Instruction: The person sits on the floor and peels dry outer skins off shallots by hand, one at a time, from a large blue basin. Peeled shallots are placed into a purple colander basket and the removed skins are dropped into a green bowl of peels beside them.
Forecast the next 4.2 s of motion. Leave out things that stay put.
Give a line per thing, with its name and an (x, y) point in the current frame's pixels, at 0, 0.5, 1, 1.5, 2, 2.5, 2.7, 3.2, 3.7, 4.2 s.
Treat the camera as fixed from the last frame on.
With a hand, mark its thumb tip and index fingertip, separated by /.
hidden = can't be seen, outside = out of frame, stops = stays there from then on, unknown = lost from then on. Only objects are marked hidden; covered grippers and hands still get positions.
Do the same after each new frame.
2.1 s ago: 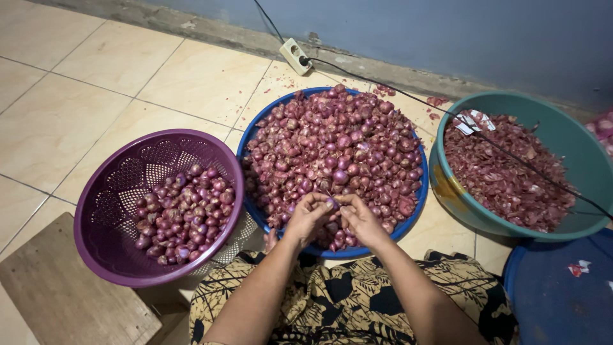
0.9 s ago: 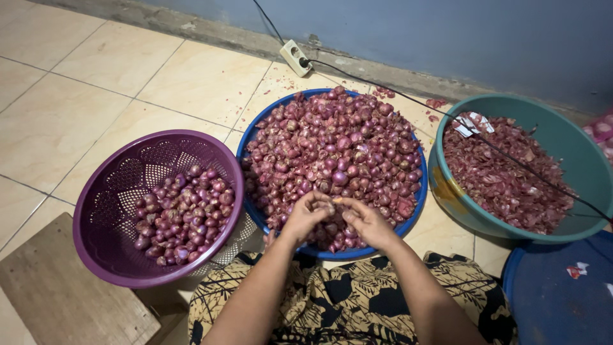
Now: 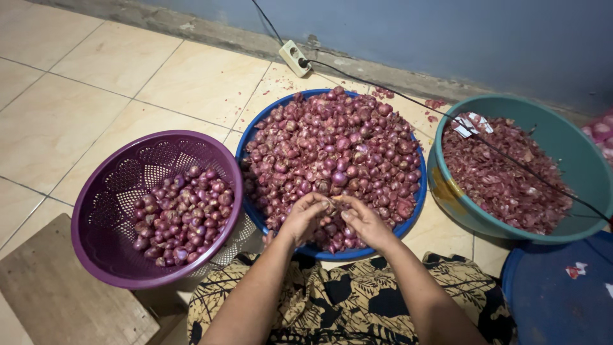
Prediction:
small knife with green handle: (339, 203) (338, 202) (338, 205) (361, 194) (355, 196) (339, 207) (339, 205) (353, 199) (366, 194) (360, 192)
small purple shallot: (330, 204) (330, 203) (333, 209) (329, 205) (334, 204) (330, 206) (333, 209) (340, 216) (336, 208) (299, 196)
left hand: (325, 204)/(326, 201) (329, 205)/(332, 202) (328, 207)/(328, 207) (322, 205)/(327, 198) (330, 208)/(333, 201) (326, 206)/(329, 203) (327, 207)/(328, 206) (337, 217)/(339, 210) (333, 219)/(336, 199) (309, 198)/(305, 187)
right hand: (343, 214)/(338, 199) (344, 210)/(339, 202) (342, 211)/(338, 203) (350, 200)/(348, 196) (345, 200)/(339, 194) (344, 216)/(338, 200) (341, 214)/(337, 204) (359, 195)/(356, 190) (352, 197)/(356, 186) (351, 195)/(347, 195)

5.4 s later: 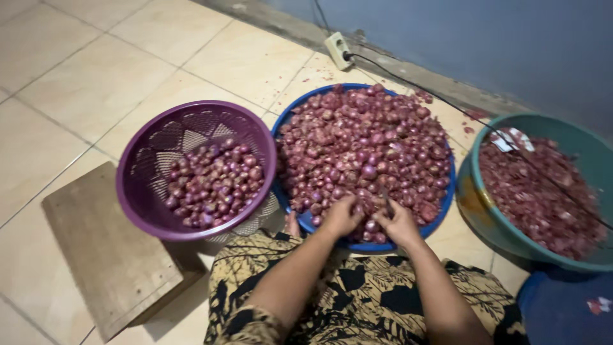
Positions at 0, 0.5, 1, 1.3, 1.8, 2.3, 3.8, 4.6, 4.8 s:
small knife with green handle: (388, 207) (393, 202) (363, 203) (366, 204) (382, 203) (390, 201) (373, 196) (388, 193) (386, 198)
small purple shallot: (357, 206) (361, 205) (355, 199) (359, 202) (368, 203) (361, 206) (359, 194) hidden hidden
left hand: (364, 208)/(361, 195) (359, 205)/(362, 198) (357, 202)/(354, 195) (361, 207)/(357, 199) (360, 207)/(364, 201) (358, 203)/(363, 207) (352, 196)/(353, 191) (295, 153)/(271, 135) (334, 171)/(329, 165)
right hand: (370, 213)/(372, 199) (380, 199)/(378, 197) (366, 212)/(365, 200) (367, 209)/(366, 201) (367, 209)/(369, 202) (370, 211)/(374, 195) (376, 205)/(369, 192) (382, 196)/(376, 191) (373, 203)/(375, 194)

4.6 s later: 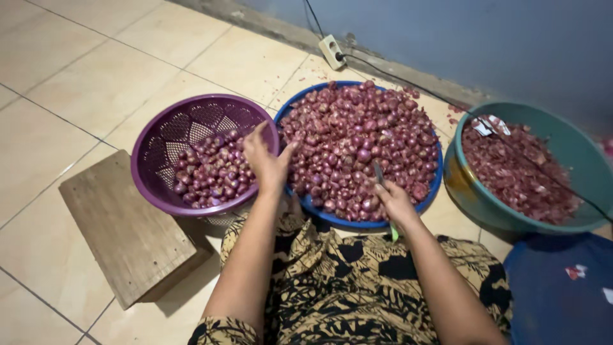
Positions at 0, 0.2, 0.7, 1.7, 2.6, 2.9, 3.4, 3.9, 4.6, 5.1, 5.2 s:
small knife with green handle: (381, 182) (379, 187) (379, 186) (380, 183) (368, 191) (367, 188) (365, 189) (365, 188) (364, 185) hidden hidden
small purple shallot: hidden hidden hidden (362, 194) (357, 190) (358, 189) (356, 190) (353, 186) stops
left hand: (293, 145)/(272, 128) (330, 163)/(325, 157) (334, 184)/(329, 181) (357, 197)/(362, 189) (359, 200)/(358, 183) (359, 199)/(355, 183) (358, 199)/(353, 184) (355, 195)/(346, 182) stops
right hand: (375, 185)/(370, 181) (367, 192)/(369, 184) (338, 206)/(345, 196) (366, 184)/(364, 183) (374, 201)/(367, 189) (375, 203)/(370, 188) (372, 203)/(366, 187) (367, 200)/(365, 184) stops

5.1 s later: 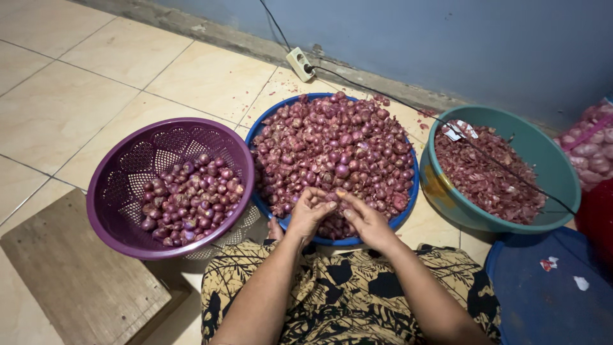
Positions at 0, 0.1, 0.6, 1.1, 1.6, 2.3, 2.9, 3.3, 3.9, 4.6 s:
right hand: (345, 210)/(339, 192) (347, 208)/(340, 193) (351, 207)/(346, 192) (350, 210)/(345, 195) (345, 212)/(341, 196) (350, 208)/(344, 194) (347, 213)/(343, 195) (348, 211)/(342, 196) (347, 213)/(342, 198) (340, 195)/(342, 193)

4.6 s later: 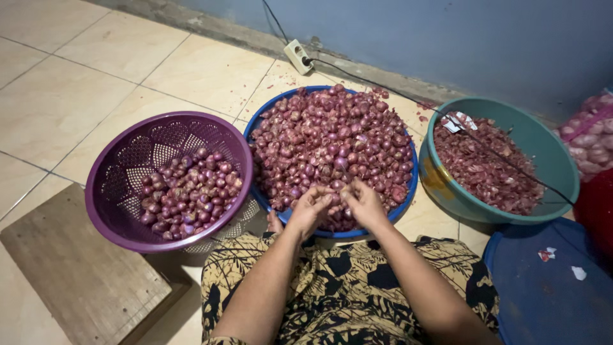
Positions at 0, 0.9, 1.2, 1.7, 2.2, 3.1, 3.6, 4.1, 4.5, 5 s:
plump purple shallot: hidden (350, 208) (335, 197) (331, 191) (330, 190) (331, 195) stops
right hand: (339, 189)/(341, 187) (342, 217)/(350, 198) (339, 207)/(346, 194) (345, 203)/(340, 190) (343, 205)/(342, 188) (351, 194)/(347, 185) (349, 201)/(342, 193) (345, 209)/(340, 196) (349, 207)/(344, 194) (354, 205)/(346, 193)

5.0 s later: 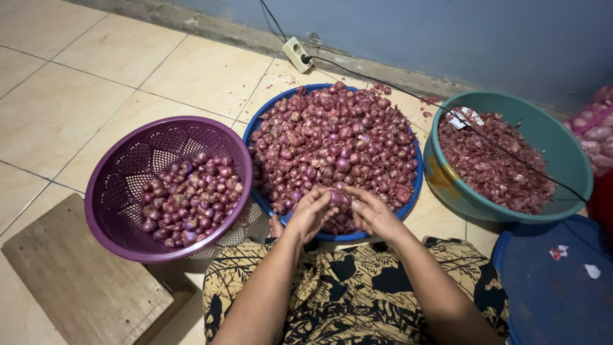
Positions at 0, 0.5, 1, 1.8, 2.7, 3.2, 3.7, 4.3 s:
small knife with green handle: hidden hidden hidden hidden (337, 148) (336, 165) (335, 183) (333, 186)
left hand: (328, 194)/(332, 192) (326, 193)/(330, 191) (332, 197)/(333, 193) (336, 203)/(336, 197) (325, 193)/(317, 183) (321, 185)/(324, 178) stops
right hand: (358, 205)/(349, 193) (351, 207)/(342, 193) (352, 205)/(342, 192) (349, 202)/(343, 191) (329, 159)/(343, 147) (327, 194)/(334, 182) (343, 196)/(341, 180) (339, 197)/(338, 186)

